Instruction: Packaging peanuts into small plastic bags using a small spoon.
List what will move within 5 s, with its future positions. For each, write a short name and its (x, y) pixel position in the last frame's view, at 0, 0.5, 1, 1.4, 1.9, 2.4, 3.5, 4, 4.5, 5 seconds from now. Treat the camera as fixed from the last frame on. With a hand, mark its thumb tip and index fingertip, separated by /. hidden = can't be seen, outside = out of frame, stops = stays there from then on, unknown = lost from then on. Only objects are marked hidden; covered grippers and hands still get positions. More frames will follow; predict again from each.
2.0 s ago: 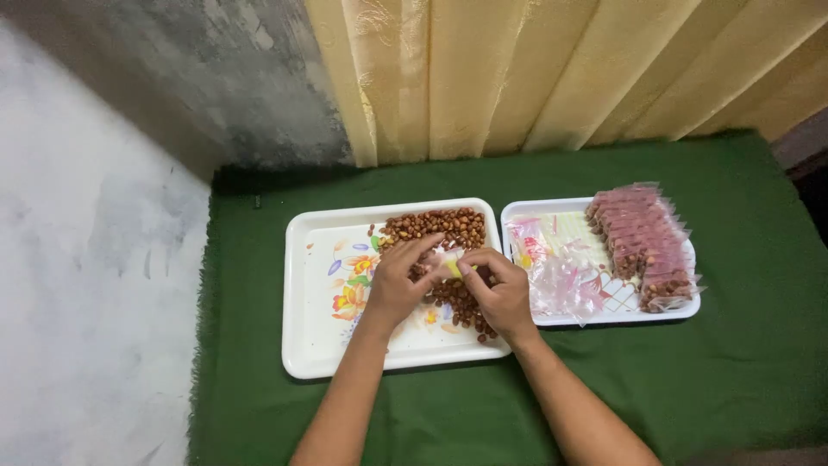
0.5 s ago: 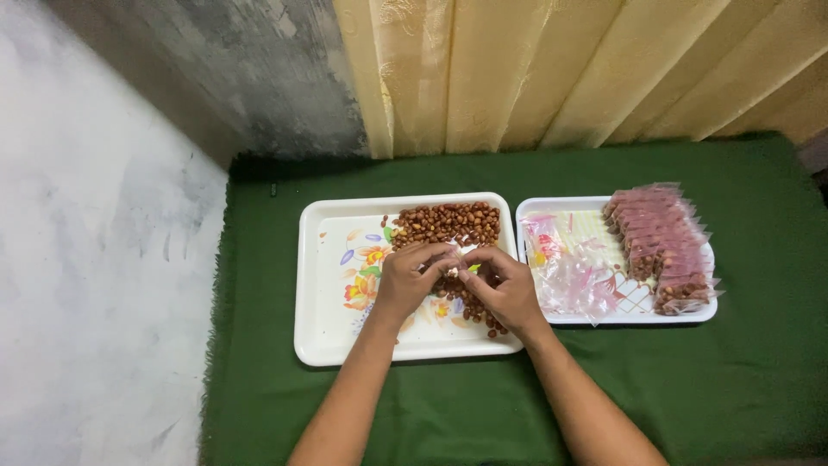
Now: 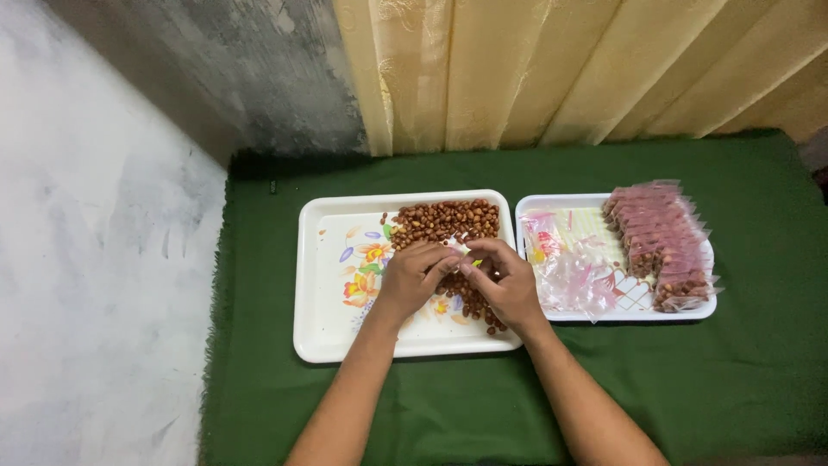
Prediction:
small lime-green plastic spoon: hidden (463, 264) (463, 262) (464, 260) (467, 258) (463, 260) (469, 262) (480, 259) (500, 253) (490, 246)
small clear pinkish plastic bag: (457, 251) (451, 256) (457, 257) (456, 257) (456, 256) (457, 260) (436, 248) stops
left hand: (458, 258)/(461, 256) (457, 258)/(458, 248) (458, 257)/(459, 251) (460, 261)/(453, 236) (464, 263)/(452, 224) (473, 279)/(469, 239) (453, 254)/(443, 223) stops
right hand: (465, 264)/(468, 244) (462, 264)/(462, 261) (458, 266)/(461, 265) (464, 262)/(466, 263) (474, 256)/(474, 257) (467, 263)/(464, 266) (481, 255)/(474, 237) (499, 265)/(496, 258) (519, 262)/(513, 254) (504, 256)/(500, 253)

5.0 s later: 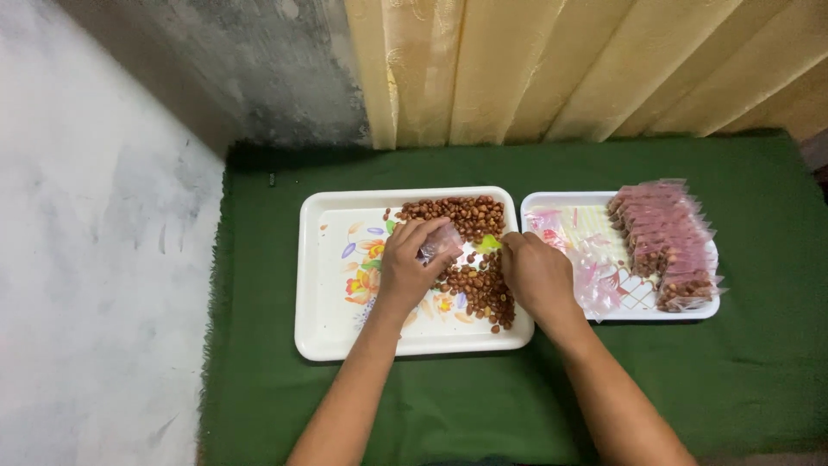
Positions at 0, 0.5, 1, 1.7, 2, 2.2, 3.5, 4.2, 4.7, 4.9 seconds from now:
small lime-green plastic spoon: (494, 243) (510, 244) (486, 240) (510, 247) (518, 269) (516, 255) (512, 235) (498, 238) (506, 234) (512, 234)
left hand: (458, 250)/(447, 221) (460, 252)/(449, 222) (466, 260)/(458, 227) (444, 240)/(429, 216) (449, 241)/(434, 217) (454, 243)/(440, 218) (457, 250)/(443, 221) stops
right hand: (509, 253)/(505, 250) (523, 251)/(517, 245) (500, 250)/(496, 243) (526, 256)/(523, 249) (536, 277)/(531, 271) (528, 262)/(527, 257) (528, 248)/(525, 239) (507, 248)/(509, 243) (516, 243)/(512, 236) (526, 244)/(521, 237)

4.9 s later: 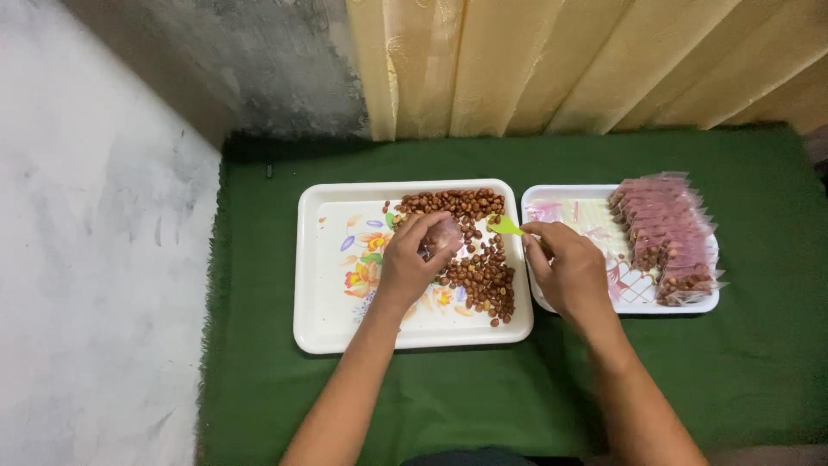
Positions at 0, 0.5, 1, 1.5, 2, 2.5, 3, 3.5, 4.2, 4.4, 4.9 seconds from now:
small lime-green plastic spoon: (512, 228) (484, 233) (491, 225) (490, 224) (481, 230) (506, 225) (478, 223) (489, 222) (477, 233) (484, 229) (494, 234)
small clear pinkish plastic bag: (441, 237) (445, 241) (423, 228) (426, 228) (439, 239) (400, 221) (415, 227) (424, 229) (438, 240) (437, 238) (408, 226)
left hand: (460, 246)/(447, 216) (464, 250)/(454, 218) (444, 232)/(429, 205) (447, 232)/(432, 207) (460, 246)/(448, 215) (416, 215)/(408, 197) (439, 229)/(423, 203) (444, 233)/(430, 205) (459, 244)/(449, 213) (460, 247)/(449, 214) (429, 221)/(420, 203)
right hand: (526, 238)/(522, 231) (498, 244)/(495, 236) (504, 234)/(503, 231) (501, 231)/(495, 227) (495, 237)/(491, 231) (520, 235)/(516, 228) (488, 231)/(486, 227) (498, 228)/(498, 225) (497, 243)/(488, 232) (506, 239)/(497, 230) (515, 246)/(505, 235)

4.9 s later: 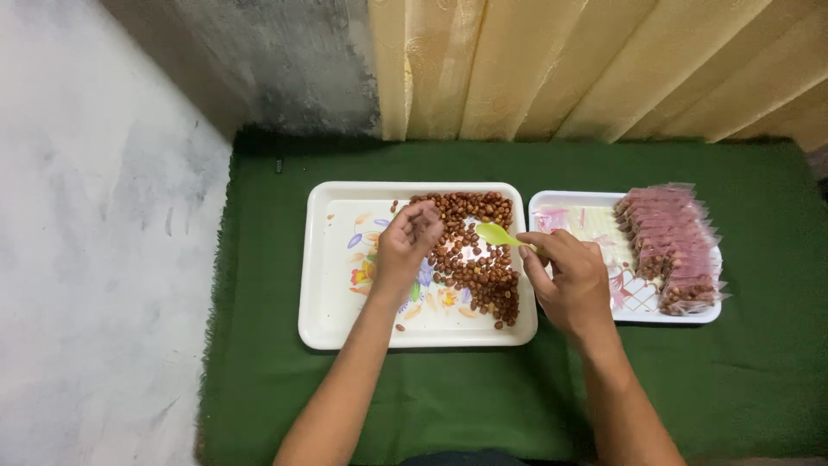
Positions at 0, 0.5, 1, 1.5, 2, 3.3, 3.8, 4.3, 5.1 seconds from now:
small lime-green plastic spoon: (506, 238) (515, 242) (512, 240) (494, 220) (488, 221) (485, 230) (484, 228) (487, 231) (491, 238)
small clear pinkish plastic bag: (420, 227) (434, 226) (424, 224) (433, 226) (434, 228) (444, 240) stops
left hand: (442, 223)/(433, 205) (446, 229)/(433, 204) (434, 221)/(430, 201) (455, 236)/(437, 205) (457, 235)/(440, 205) (469, 249)/(458, 216) (470, 247)/(458, 215) (470, 248)/(459, 214) (461, 243)/(455, 215)
right hand: (526, 251)/(517, 240) (533, 254)/(526, 243) (528, 251)/(523, 243) (504, 226)/(505, 224) (504, 225)/(498, 221) (500, 237)/(494, 231) (505, 237)/(496, 231) (504, 241)/(498, 232) (512, 247)/(499, 237)

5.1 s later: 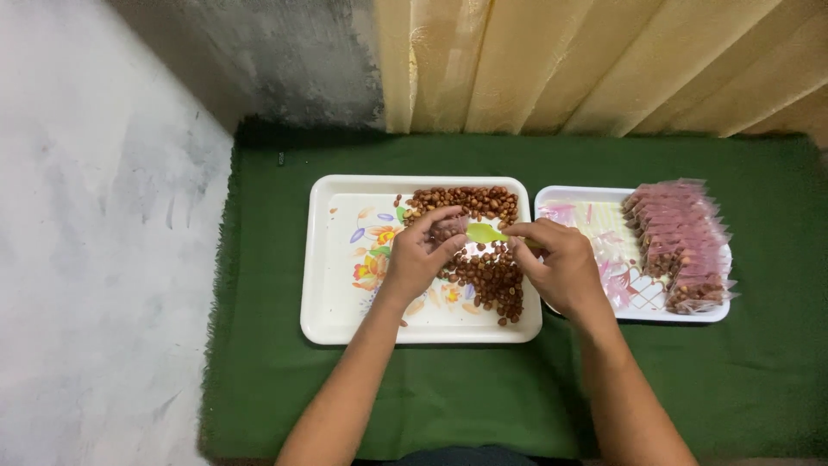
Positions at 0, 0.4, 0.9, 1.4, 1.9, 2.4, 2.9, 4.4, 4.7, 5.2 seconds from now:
small lime-green plastic spoon: (494, 234) (492, 234) (488, 244) (497, 256) (498, 250) (492, 252) hidden (487, 257) (484, 257) hidden
small clear pinkish plastic bag: (448, 232) (447, 235) (434, 219) (459, 238) (466, 240) (464, 242) (470, 247) (479, 247) (477, 246) (475, 252)
left hand: (464, 239)/(458, 210) (469, 243)/(464, 215) (451, 232)/(436, 199) (473, 255)/(469, 214) (476, 253)/(474, 222) (472, 248)/(470, 221) (477, 243)/(481, 238) (477, 252)/(476, 238) stops
right hand: (515, 243)/(503, 234) (512, 240)/(499, 231) (505, 256)/(501, 244) (483, 252)/(492, 213) (489, 244)/(501, 215) (489, 249)/(502, 217) (482, 248)/(489, 225) (494, 244)/(493, 240) (489, 246)/(487, 241) (477, 253)/(476, 250)

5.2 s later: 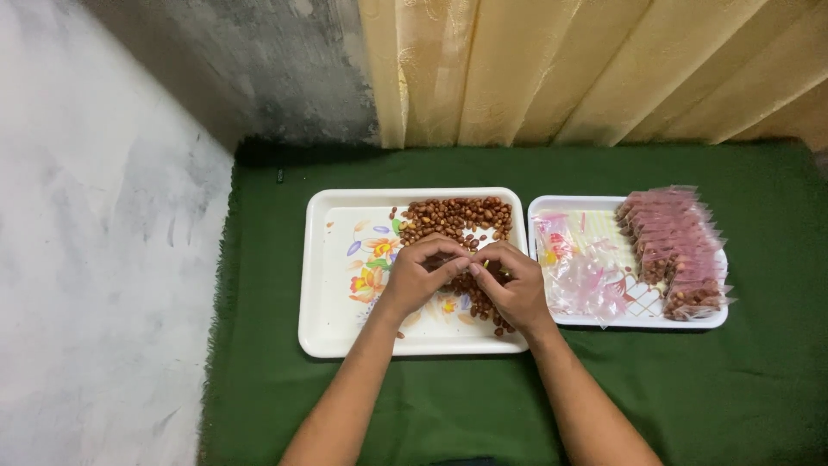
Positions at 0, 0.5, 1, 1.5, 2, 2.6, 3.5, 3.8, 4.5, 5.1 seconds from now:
small clear pinkish plastic bag: (468, 261) (467, 261) (461, 259) (465, 258) (618, 261) (666, 269) (657, 271) stops
left hand: (468, 261)/(466, 253) (467, 256)/(466, 251) (473, 263)/(470, 238) (471, 266)/(465, 233) (467, 257)/(464, 232) (469, 262)/(468, 239) (470, 264)/(473, 242) stops
right hand: (470, 262)/(469, 260) (470, 262)/(467, 259) (471, 257)/(468, 255) (475, 254)/(472, 252) (619, 260)/(623, 254) (672, 275)/(661, 270) (653, 276)/(666, 280) (641, 318)/(653, 316) (624, 311)/(626, 292) (596, 308)/(605, 293)

